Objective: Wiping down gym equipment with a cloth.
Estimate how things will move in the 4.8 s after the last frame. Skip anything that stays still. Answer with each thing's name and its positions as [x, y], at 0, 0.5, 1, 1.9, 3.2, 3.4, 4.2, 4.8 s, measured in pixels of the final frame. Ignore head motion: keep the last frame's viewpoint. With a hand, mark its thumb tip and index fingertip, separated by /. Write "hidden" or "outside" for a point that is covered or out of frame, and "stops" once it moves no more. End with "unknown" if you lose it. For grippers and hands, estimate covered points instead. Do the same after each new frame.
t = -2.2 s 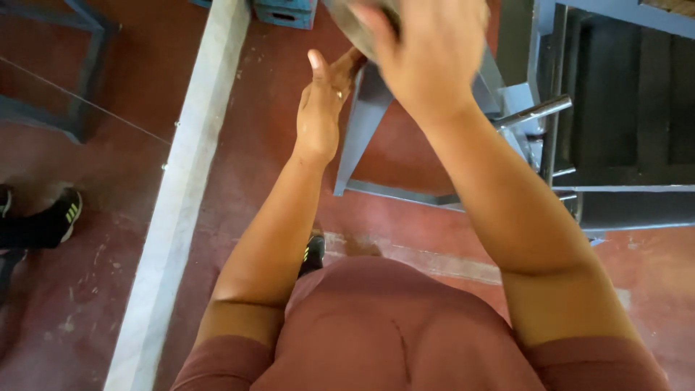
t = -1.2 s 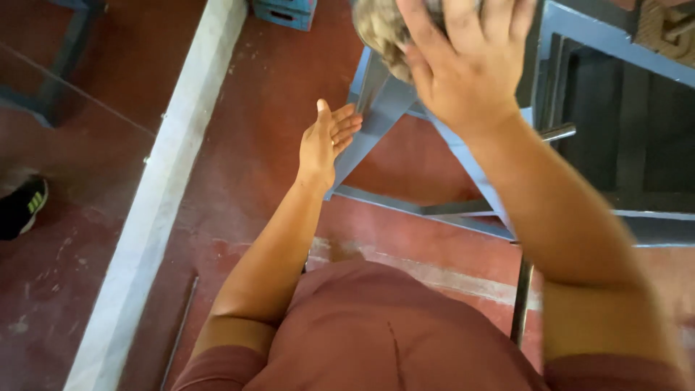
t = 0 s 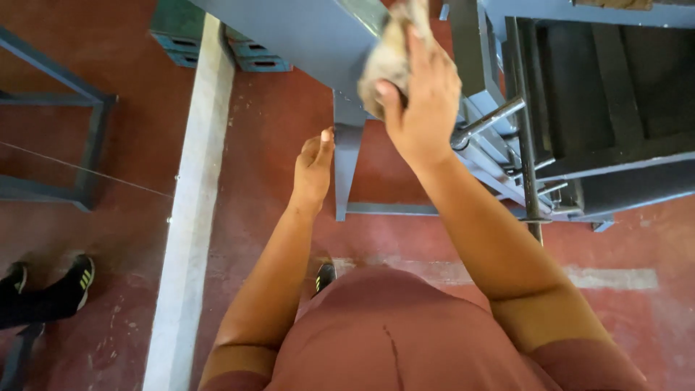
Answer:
dirty beige cloth: [392, 56] [426, 80] [322, 101] [240, 343] [230, 180] [240, 177] [399, 49] [404, 12]
left hand: [327, 135]/[337, 134] [344, 150]/[334, 132] [303, 198]/[296, 174] [237, 345]/[241, 336] [223, 199]/[224, 205] [233, 184]/[233, 191] [319, 25]/[321, 35] [370, 16]/[369, 26]
right hand: [376, 78]/[412, 29] [412, 97]/[441, 59] [337, 134]/[326, 104] [227, 352]/[211, 347] [226, 206]/[242, 190] [231, 202]/[248, 169] [398, 66]/[405, 52] [389, 25]/[408, 7]

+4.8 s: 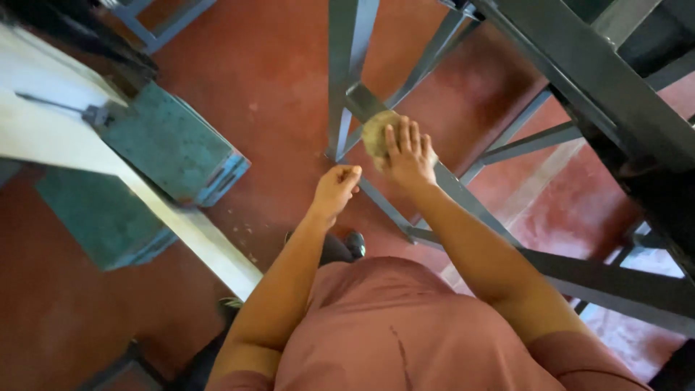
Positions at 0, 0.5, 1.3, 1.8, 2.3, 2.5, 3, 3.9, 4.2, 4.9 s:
dirty beige cloth: [389, 138] [394, 103] [393, 84] [397, 112] [423, 127] [401, 134] [565, 193] [574, 172] [577, 177] [447, 167]
left hand: [358, 170]/[359, 175] [354, 142]/[355, 151] [370, 143]/[368, 148] [363, 151]/[360, 153] [336, 122]/[334, 122] [370, 103]/[369, 103] [450, 121]/[437, 112] [429, 116]/[416, 121] [430, 124]/[416, 126] [408, 156]/[406, 141]
right hand: [380, 161]/[390, 128] [383, 125]/[384, 85] [383, 97]/[386, 67] [391, 137]/[390, 99] [395, 162]/[404, 111] [361, 166]/[369, 129] [529, 186]/[566, 168] [553, 166]/[572, 147] [556, 166]/[561, 154] [406, 186]/[408, 153]

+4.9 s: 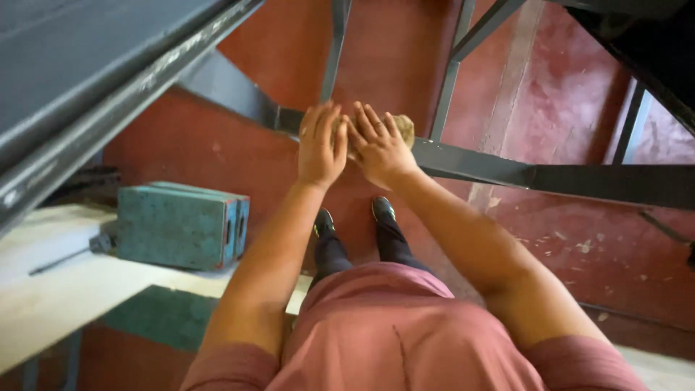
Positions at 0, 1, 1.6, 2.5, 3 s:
dirty beige cloth: [393, 133] [405, 60] [509, 114] [654, 269] outside
left hand: [344, 125]/[339, 108] [342, 134]/[332, 111] [487, 56]/[500, 38] outside/[681, 228] outside
right hand: [352, 159]/[350, 123] [413, 82]/[407, 48] [553, 101]/[541, 82] outside outside

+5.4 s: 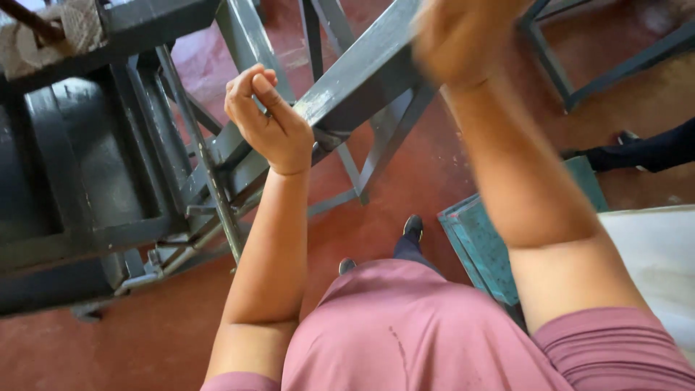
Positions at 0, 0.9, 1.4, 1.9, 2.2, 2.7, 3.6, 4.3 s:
dirty beige cloth: hidden [449, 2] [378, 54] [310, 152] [306, 226] [252, 285] [308, 236] [350, 154]
left hand: [260, 79]/[267, 69] [324, 99]/[306, 71] [328, 126]/[308, 78] [200, 201]/[182, 194] [210, 248]/[181, 245] [190, 251]/[173, 247] [281, 213]/[287, 205] [332, 144]/[329, 138]
right hand: outside/[444, 39] outside [392, 40]/[387, 32] [304, 177]/[287, 156] [306, 212]/[300, 197] [240, 265]/[240, 259] [301, 236]/[312, 225] [339, 166]/[359, 155]

